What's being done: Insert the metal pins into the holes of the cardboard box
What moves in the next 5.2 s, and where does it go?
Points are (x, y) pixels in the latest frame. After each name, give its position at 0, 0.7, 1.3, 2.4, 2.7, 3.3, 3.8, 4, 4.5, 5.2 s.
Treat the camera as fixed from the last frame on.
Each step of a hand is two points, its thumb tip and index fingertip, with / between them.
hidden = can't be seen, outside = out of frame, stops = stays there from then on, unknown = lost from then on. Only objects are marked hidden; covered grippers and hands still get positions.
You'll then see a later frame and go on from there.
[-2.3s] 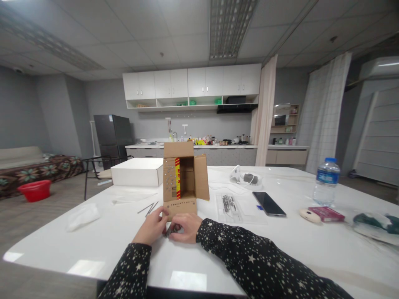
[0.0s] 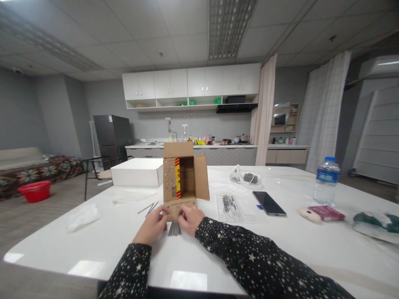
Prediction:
thin metal pin: hidden (178, 228) (178, 228) (177, 225) (176, 223) (177, 221) (178, 219) (178, 218) (191, 199) (192, 198)
right hand: (181, 217)/(180, 216) (182, 235)/(175, 224) (182, 235)/(176, 227) (179, 224)/(175, 223) (178, 222)/(174, 223) (180, 225)/(173, 221) (178, 221)/(173, 220) (179, 219)/(175, 219) (190, 199)/(188, 200) (193, 196)/(190, 197)

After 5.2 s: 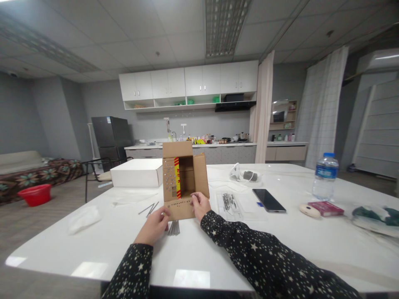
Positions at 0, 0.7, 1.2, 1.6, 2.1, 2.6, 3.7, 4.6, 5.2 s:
right hand: (192, 195)/(190, 196) (193, 195)/(191, 196) (193, 196)/(190, 197) (191, 195)/(188, 200) (190, 198)/(193, 198) (189, 199)/(192, 199) (193, 203)/(192, 201) (192, 204)/(190, 201) (189, 209)/(186, 207)

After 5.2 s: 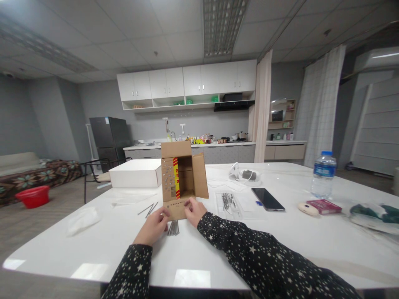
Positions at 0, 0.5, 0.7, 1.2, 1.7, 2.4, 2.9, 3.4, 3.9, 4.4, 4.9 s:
thin metal pin: hidden (177, 227) (177, 227) (178, 227) (178, 226) (178, 226) (178, 222) (176, 217) (177, 217) (181, 213) (183, 208)
right hand: (188, 209)/(185, 207) (178, 227)/(177, 223) (177, 229)/(176, 224) (178, 235)/(176, 222) (177, 234)/(176, 222) (178, 234)/(175, 223) (178, 226)/(176, 221) (179, 217)/(174, 215) (180, 217)/(175, 216) (182, 216)/(180, 217) (184, 215)/(181, 212)

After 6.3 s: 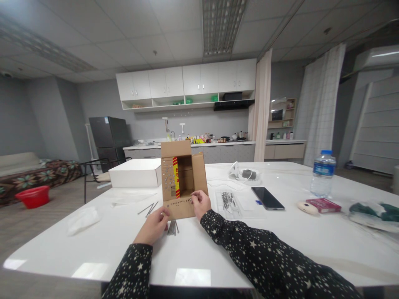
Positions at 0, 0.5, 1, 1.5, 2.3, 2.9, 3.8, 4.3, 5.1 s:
right hand: (193, 196)/(191, 196) (192, 197)/(190, 197) (188, 201)/(187, 199) (188, 200)/(187, 199) (188, 198)/(188, 197) (189, 200)/(188, 199) (190, 203)/(188, 201) stops

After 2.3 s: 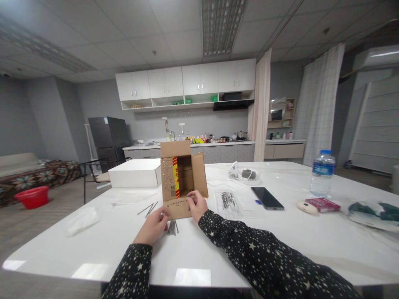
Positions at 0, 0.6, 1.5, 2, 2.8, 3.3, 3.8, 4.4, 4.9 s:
right hand: (188, 199)/(187, 198) (189, 200)/(188, 199) (190, 203)/(187, 201) (190, 203)/(188, 200) (190, 204)/(187, 201) (177, 226)/(174, 218) (178, 229)/(175, 221) (180, 227)/(184, 221) (180, 225)/(186, 221)

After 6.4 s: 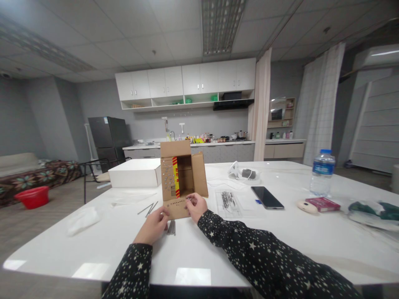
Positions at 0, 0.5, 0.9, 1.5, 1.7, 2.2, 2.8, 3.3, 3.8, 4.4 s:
right hand: (186, 201)/(186, 200) (193, 194)/(191, 196) (188, 197)/(188, 197) (186, 201)/(184, 199) (185, 202)/(184, 200) (186, 203)/(185, 201) (187, 205)/(184, 201) (187, 205)/(185, 200) (181, 215)/(177, 213) (174, 235)/(174, 225)

